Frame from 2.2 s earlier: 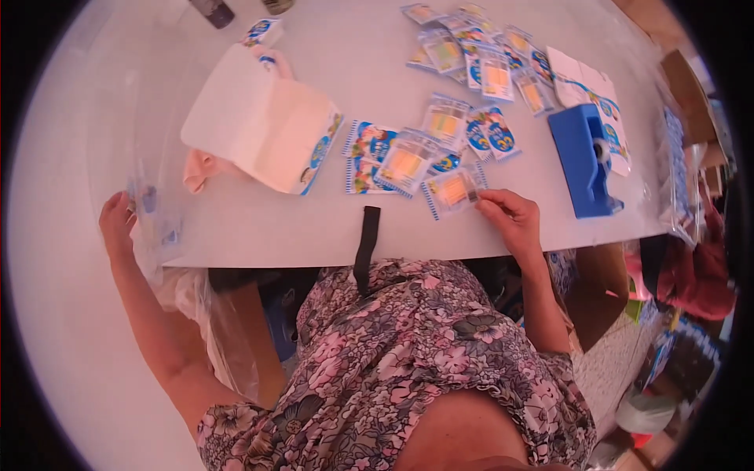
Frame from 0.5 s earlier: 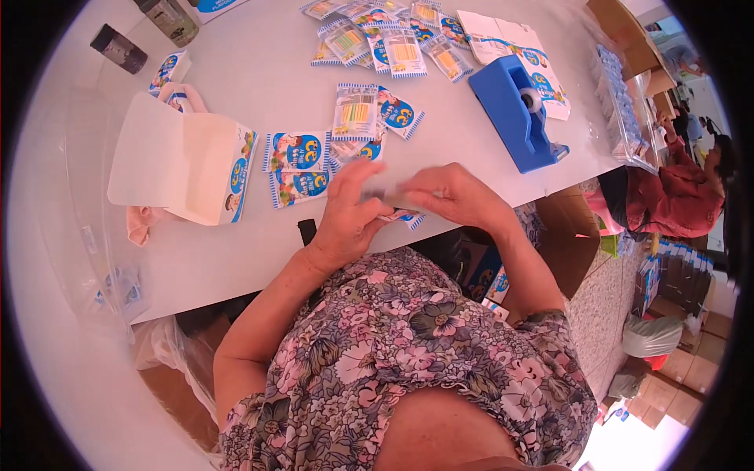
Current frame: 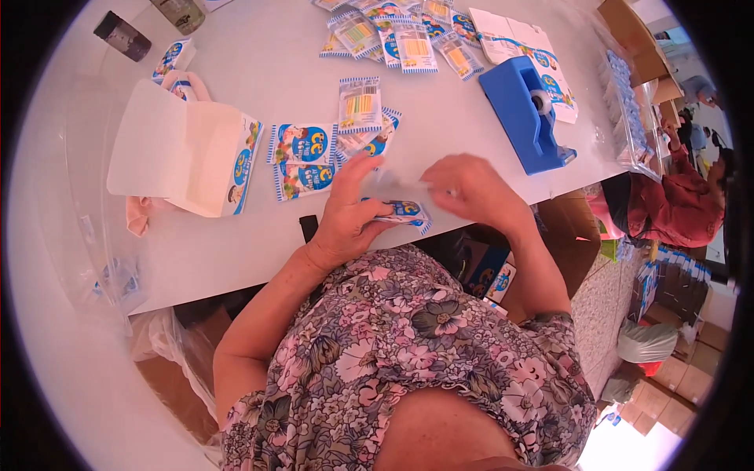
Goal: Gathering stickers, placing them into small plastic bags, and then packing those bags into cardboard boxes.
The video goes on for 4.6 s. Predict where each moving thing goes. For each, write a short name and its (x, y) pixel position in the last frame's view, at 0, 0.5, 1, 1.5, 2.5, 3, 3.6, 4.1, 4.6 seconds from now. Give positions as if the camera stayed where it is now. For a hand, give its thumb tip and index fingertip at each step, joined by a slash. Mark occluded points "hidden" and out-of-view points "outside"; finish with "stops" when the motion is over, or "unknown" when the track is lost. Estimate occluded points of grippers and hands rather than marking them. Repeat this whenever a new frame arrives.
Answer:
thick stack of blue and white packets: (401, 214) (389, 214) (384, 214) (376, 220) (347, 226) (345, 226) (368, 195) stops
small blue and clear packet: (359, 104) (360, 124) hidden hidden hidden hidden hidden hidden hidden
small blue and clear packet: (305, 179) (305, 179) (305, 179) (305, 179) (305, 179) (309, 161) hidden hidden hidden
left hand: (387, 213)/(384, 200) (379, 219)/(371, 202) (377, 225)/(367, 198) (371, 236)/(360, 209) (347, 244)/(329, 219) (348, 248)/(330, 218) (364, 216)/(353, 175) (358, 212)/(347, 176) (359, 223)/(354, 178)
right hand: (440, 181)/(437, 167) (405, 123)/(391, 113) (398, 148)/(384, 141) (389, 153)/(379, 146) (346, 157)/(340, 149) (339, 170)/(330, 161) (408, 90)/(414, 63) (394, 162)/(383, 146) (377, 107)/(388, 74)

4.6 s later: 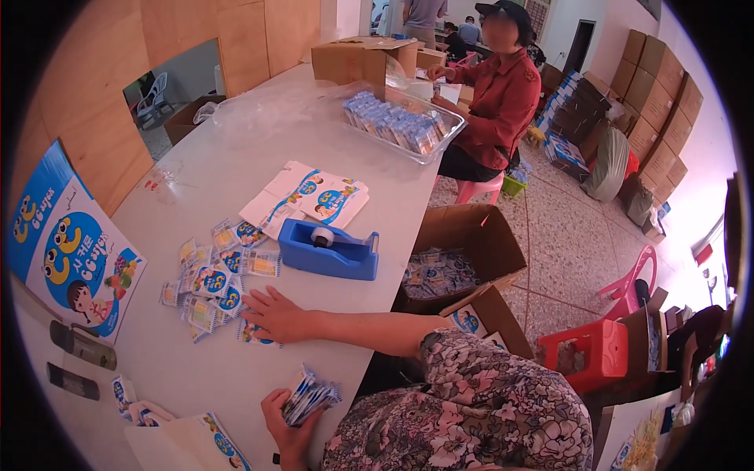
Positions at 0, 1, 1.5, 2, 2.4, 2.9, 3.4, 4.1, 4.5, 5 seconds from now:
small blue and clear packet: hidden hidden (250, 312) (275, 326) (286, 335) (280, 340) (281, 338) (284, 335) (284, 336) (292, 326)
right hand: (259, 337)/(244, 311) (243, 320)/(227, 293) (272, 322)/(247, 311) (291, 348)/(271, 333) (291, 351)/(281, 330) (287, 358)/(275, 334) (290, 359)/(276, 330) (292, 353)/(281, 330) (292, 352)/(281, 329) (336, 417)/(279, 368)

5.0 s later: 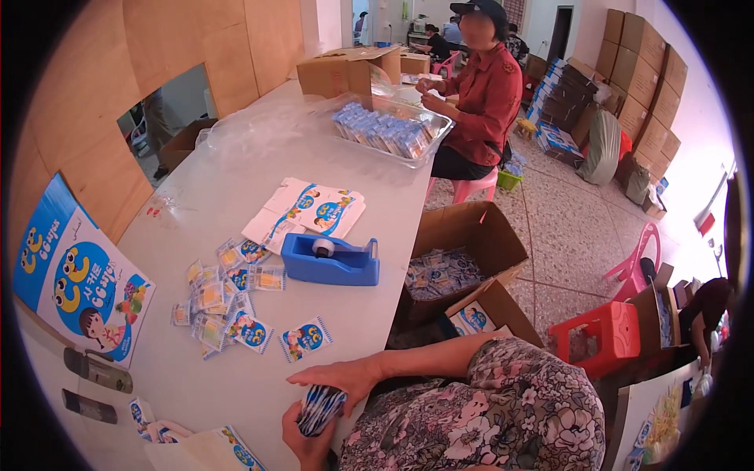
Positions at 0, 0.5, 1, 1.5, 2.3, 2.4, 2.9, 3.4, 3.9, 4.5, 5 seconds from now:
thick stack of blue and white packets: (320, 407) (318, 400) (314, 391) (314, 387) (310, 389) (310, 389) (310, 389) (310, 386) (311, 390) (323, 392) (325, 390)
small blue and clear packet: (305, 339) (305, 339) (305, 339) (305, 339) (305, 339) (305, 339) (305, 339) (305, 339) (305, 339) (310, 375) hidden
small blue and clear packet: (251, 332) (251, 332) (251, 332) (251, 332) (251, 332) (251, 332) (251, 332) (251, 332) (251, 332) (251, 332) (290, 370)
left hand: (335, 419)/(301, 406) (319, 407)/(288, 396) (340, 405)/(276, 382) (336, 406)/(288, 380) (338, 406)/(286, 379) (338, 406)/(285, 379) (337, 404)/(285, 380) (337, 404)/(285, 380) (339, 403)/(283, 382) (331, 405)/(296, 387) (337, 405)/(296, 388)
right hand: (351, 420)/(291, 377) (329, 391)/(295, 388) (338, 404)/(287, 360) (342, 386)/(296, 349) (351, 385)/(330, 375) (348, 386)/(328, 376) (344, 391)/(318, 380) (342, 395)/(311, 371) (330, 388)/(302, 356) (298, 363)/(299, 359) (292, 355)/(290, 347)

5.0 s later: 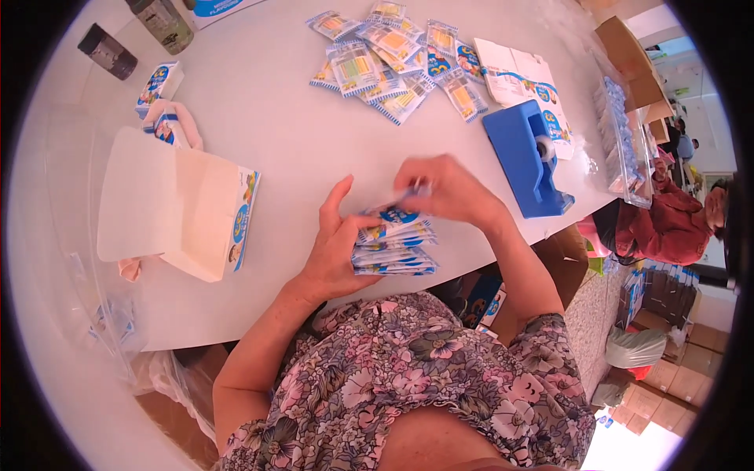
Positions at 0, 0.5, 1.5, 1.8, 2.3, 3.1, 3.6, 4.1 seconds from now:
white and blue cardboard display box: (184, 208) (184, 208) (184, 208) (184, 208) (184, 208) (228, 178) (283, 154) (285, 180)
thick stack of blue and white packets: (395, 245) (397, 242) (394, 242) (377, 239) (405, 214) (410, 205) (282, 177) (297, 188)
small blue and clear packet: (464, 97) (446, 107) hidden hidden hidden hidden hidden hidden
left hand: (381, 265)/(375, 216) (380, 270)/(381, 216) (383, 263)/(374, 211) (385, 264)/(369, 194) (422, 262)/(379, 158) (278, 233)/(179, 199) (328, 231)/(228, 187) (323, 233)/(225, 191)
right hand: (408, 183)/(413, 174) (452, 127)/(454, 129) (388, 204)/(380, 191) (400, 258)/(376, 202) (408, 243)/(397, 175) (407, 229)/(404, 165) (292, 210)/(292, 145) (303, 167)/(296, 147)

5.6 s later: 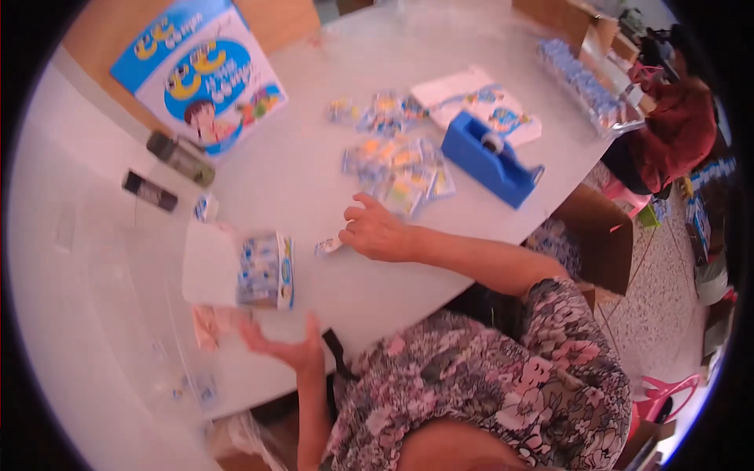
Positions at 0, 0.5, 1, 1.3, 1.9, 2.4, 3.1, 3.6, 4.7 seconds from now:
thin stack of blue and white packets: (330, 246) (378, 272) (376, 263) (386, 275) (395, 288) (393, 287) (405, 276) (407, 278) (396, 285)
left hand: (311, 312)/(247, 313) (376, 282)/(374, 271) (378, 274)/(373, 265) (385, 282)/(380, 273) (388, 295)/(387, 288) (383, 295)/(376, 286) (404, 294)/(393, 278) (403, 294)/(392, 277) (397, 299)/(398, 278)
right hand: (360, 239)/(359, 238) (391, 155)/(377, 144) (390, 153)/(386, 145) (383, 190)/(384, 189) (398, 274)/(389, 266) (399, 277)/(394, 260) (419, 219)/(408, 198) (429, 190)/(423, 180) (403, 274)/(391, 259)

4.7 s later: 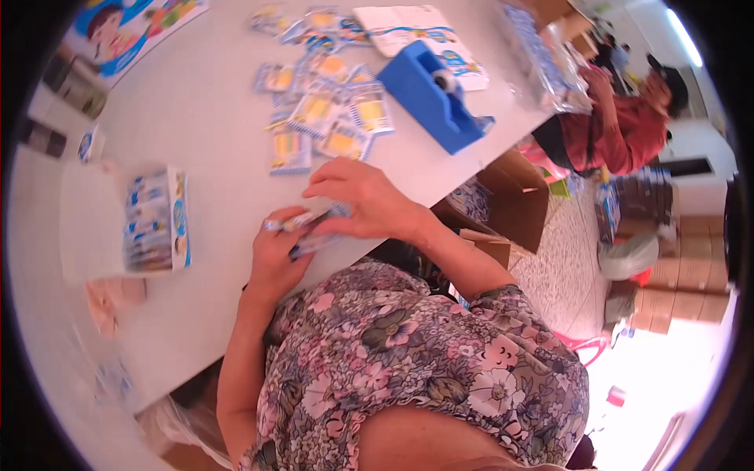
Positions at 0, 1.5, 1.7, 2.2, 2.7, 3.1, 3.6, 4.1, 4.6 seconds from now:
left hand: (311, 245)/(314, 221) (309, 236)/(299, 209) (312, 233)/(299, 206) (312, 237)/(297, 206) (313, 237)/(295, 207) (314, 238)/(298, 210) (315, 238)/(299, 208) (311, 238)/(303, 216) (311, 238)/(308, 219)
right hand: (323, 218)/(310, 199) (425, 175)/(428, 149) (348, 233)/(347, 197) (350, 226)/(352, 201) (346, 230)/(341, 210) (345, 230)/(346, 206) (348, 229)/(352, 192) (353, 206)/(357, 172) (378, 159)/(374, 148)

